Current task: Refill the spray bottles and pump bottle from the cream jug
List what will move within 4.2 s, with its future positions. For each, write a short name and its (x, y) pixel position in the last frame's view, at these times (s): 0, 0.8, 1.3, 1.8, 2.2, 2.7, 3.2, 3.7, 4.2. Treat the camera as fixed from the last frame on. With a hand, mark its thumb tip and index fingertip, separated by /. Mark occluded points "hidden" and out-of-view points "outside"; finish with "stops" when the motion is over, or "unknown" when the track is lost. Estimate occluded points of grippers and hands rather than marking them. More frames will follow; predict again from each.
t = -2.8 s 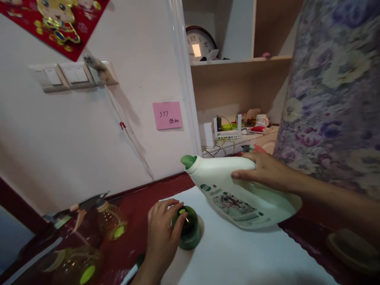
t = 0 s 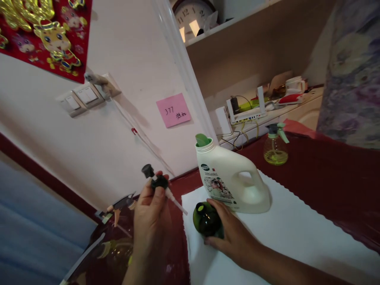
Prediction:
dark green round pump bottle: (208, 221) (208, 220) (210, 221) (210, 222) (210, 229) (210, 229) (209, 224) stops
black pump head with white tube: (158, 182) (196, 201) (199, 204) (200, 206) (200, 208) (196, 211) (203, 209) (203, 206) (207, 205)
left hand: (159, 183)/(156, 175) (200, 206)/(193, 196) (205, 209)/(198, 201) (207, 210)/(201, 205) (208, 216)/(203, 205) (210, 217)/(204, 205) (214, 220)/(200, 204) stops
right hand: (211, 242)/(207, 202) (212, 242)/(207, 200) (211, 241)/(206, 200) (217, 235)/(210, 200) (212, 215)/(196, 198) (204, 212)/(193, 200) (201, 214)/(201, 199) (203, 213)/(204, 194) (205, 213)/(210, 191)

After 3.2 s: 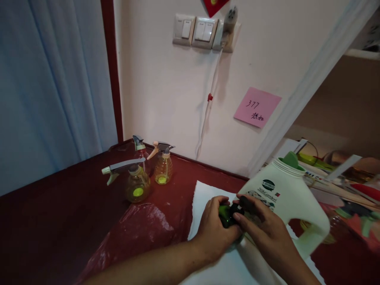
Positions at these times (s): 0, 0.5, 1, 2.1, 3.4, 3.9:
left hand: (241, 226)/(229, 201) (239, 226)/(231, 202) (238, 225)/(229, 202) (237, 226)/(230, 203) (236, 225)/(230, 203) (226, 216)/(227, 200)
right hand: (235, 211)/(236, 199) (238, 212)/(240, 197) (237, 213)/(244, 199) (238, 212)/(246, 197) (236, 213)/(238, 201) (235, 215)/(234, 203)

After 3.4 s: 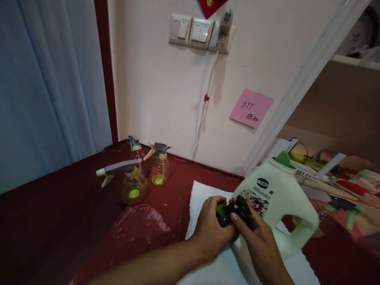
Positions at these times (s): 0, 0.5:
dark green round pump bottle: (226, 221) (224, 228)
left hand: (233, 224)/(226, 202) (224, 215)/(224, 200)

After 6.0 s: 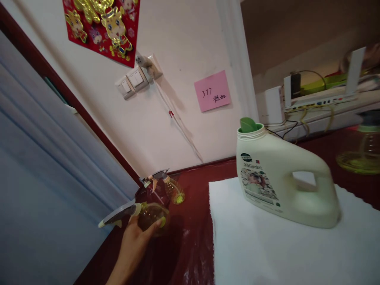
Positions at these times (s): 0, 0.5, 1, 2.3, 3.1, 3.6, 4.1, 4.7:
round yellow-green spray bottle: (153, 219) (226, 222) (260, 234) (256, 234) (256, 236) (256, 236) (256, 236) (258, 239)
grey long-nozzle spray head with tube: (121, 215) (191, 200) (229, 201) (218, 207) (174, 208) (195, 213) (179, 204) (148, 198)
left hand: (160, 216)/(151, 208) (235, 235)/(223, 215) (274, 256)/(257, 206) (244, 223)/(235, 198) (199, 200)/(192, 190) (225, 225)/(213, 201) (200, 209)/(197, 195) (162, 199)/(165, 186)

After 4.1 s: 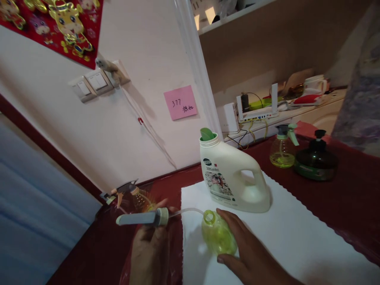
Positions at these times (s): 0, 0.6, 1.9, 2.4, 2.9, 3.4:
grey long-nozzle spray head with tube: (141, 219) (105, 218) (144, 236) (142, 235) (138, 238) (138, 238)
left hand: (164, 220)/(163, 206) (122, 217)/(129, 201) (134, 249)/(142, 240) (140, 242)/(146, 228) (216, 271)/(203, 205) (229, 262)/(216, 213)
right hand: (226, 256)/(218, 213) (227, 252)/(220, 214) (226, 248)/(221, 214) (226, 250)/(221, 213) (241, 215)/(246, 183) (235, 167)/(244, 171)

